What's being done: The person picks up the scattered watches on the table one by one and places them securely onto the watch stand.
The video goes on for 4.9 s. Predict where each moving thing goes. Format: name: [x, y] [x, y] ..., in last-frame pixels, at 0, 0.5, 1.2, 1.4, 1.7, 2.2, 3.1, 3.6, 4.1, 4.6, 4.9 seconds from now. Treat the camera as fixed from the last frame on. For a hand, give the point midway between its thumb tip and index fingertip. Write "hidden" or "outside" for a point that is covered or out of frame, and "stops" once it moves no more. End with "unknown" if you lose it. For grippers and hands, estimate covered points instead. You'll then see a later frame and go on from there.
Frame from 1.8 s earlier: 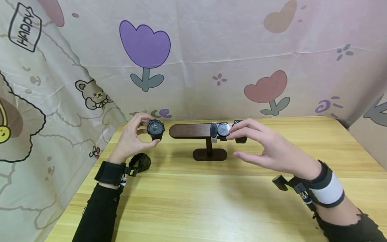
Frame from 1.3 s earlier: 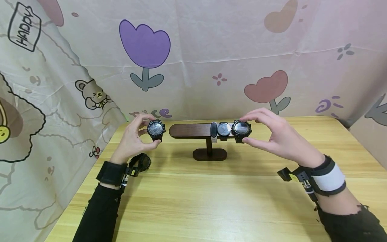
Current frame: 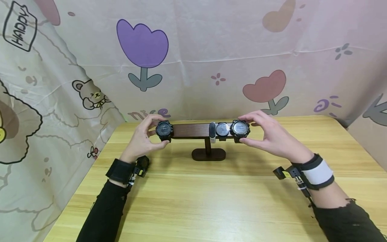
black sports watch with silver accents: [164, 130] [167, 130] [171, 129] [172, 129] [175, 130] [178, 130] [187, 130] [190, 130] [193, 130] [197, 130] [198, 130]
left hand: [168, 132] [171, 133] [174, 133] [176, 134] [179, 134] [183, 133] [191, 133] [194, 134] [198, 134] [201, 135] [202, 135]

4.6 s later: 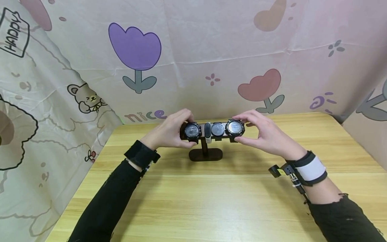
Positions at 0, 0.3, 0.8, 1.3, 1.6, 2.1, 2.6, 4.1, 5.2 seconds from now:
left hand: [196, 135] [197, 135] [199, 135] [199, 135] [199, 135] [199, 135] [199, 134] [168, 133] [143, 149]
right hand: [238, 130] [238, 130] [238, 130] [238, 130] [238, 130] [238, 130] [238, 132] [235, 134] [225, 147]

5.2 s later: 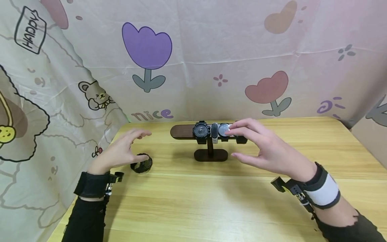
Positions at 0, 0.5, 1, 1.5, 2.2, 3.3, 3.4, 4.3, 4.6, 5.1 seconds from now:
all-black digital watch: [142, 163] [142, 163] [142, 163] [142, 163] [144, 162] [147, 161] [148, 160] [152, 147] [152, 144] [152, 142]
left hand: [150, 147] [145, 157] [143, 160] [144, 163] [146, 165] [151, 166] [152, 164] [155, 150] [155, 147] [154, 144]
right hand: [233, 147] [226, 156] [216, 170] [210, 181] [209, 185] [210, 186] [210, 186] [210, 185] stops

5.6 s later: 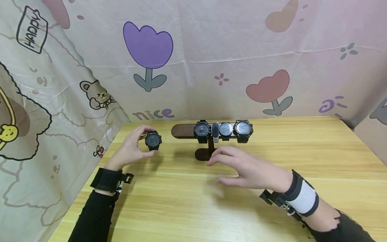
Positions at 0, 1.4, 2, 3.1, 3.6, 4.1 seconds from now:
all-black digital watch: [153, 141] [155, 135] [159, 133] [173, 131] [180, 131] [184, 131]
left hand: [156, 143] [159, 138] [164, 135] [179, 133] [186, 133] [190, 133]
right hand: [214, 176] [243, 135] [249, 131] stops

